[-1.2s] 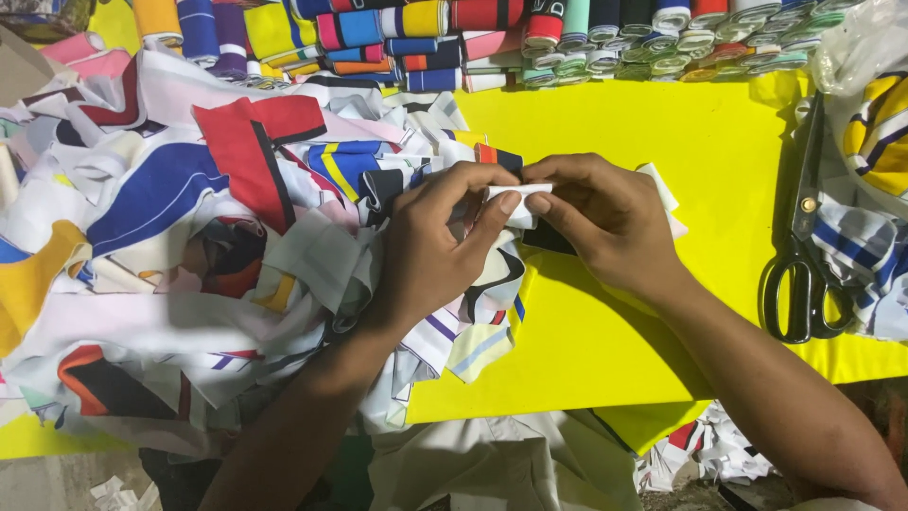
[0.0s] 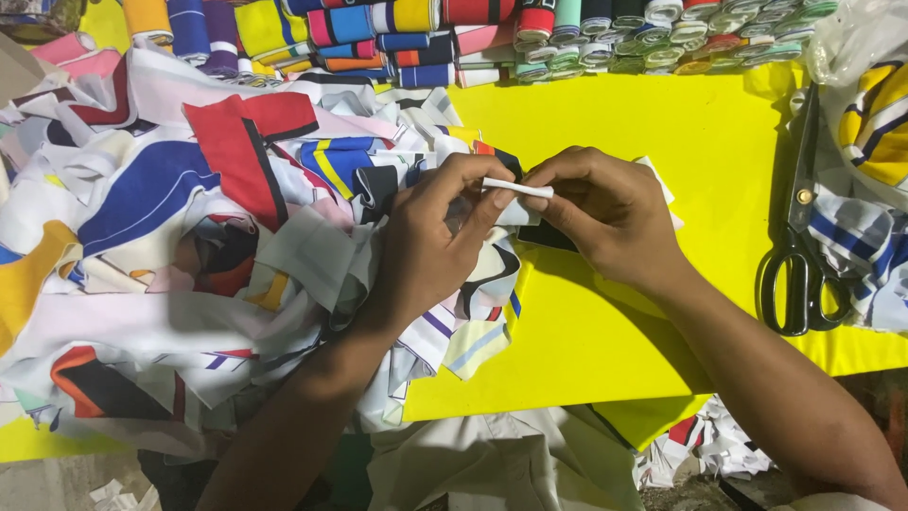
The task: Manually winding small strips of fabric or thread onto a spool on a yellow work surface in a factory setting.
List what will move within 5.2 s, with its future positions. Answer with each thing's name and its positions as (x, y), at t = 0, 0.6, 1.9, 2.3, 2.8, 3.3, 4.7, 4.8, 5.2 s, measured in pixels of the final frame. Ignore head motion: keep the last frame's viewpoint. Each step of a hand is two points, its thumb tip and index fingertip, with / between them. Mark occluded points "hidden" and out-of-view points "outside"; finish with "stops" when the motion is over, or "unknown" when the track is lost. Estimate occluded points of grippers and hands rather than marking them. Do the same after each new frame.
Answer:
left hand: (507, 197)/(512, 175) (487, 204)/(514, 196) (506, 195)/(511, 178) (512, 202)/(512, 178) (502, 193)/(507, 172) (503, 196)/(506, 175) (505, 202)/(517, 178) (503, 203)/(517, 181) (507, 208)/(515, 193)
right hand: (542, 201)/(532, 180) (556, 203)/(536, 198) (540, 201)/(529, 179) (543, 200)/(534, 176) (544, 201)/(536, 174) (543, 204)/(531, 179) (546, 202)/(537, 178) (545, 204)/(537, 180) (558, 211)/(538, 183)

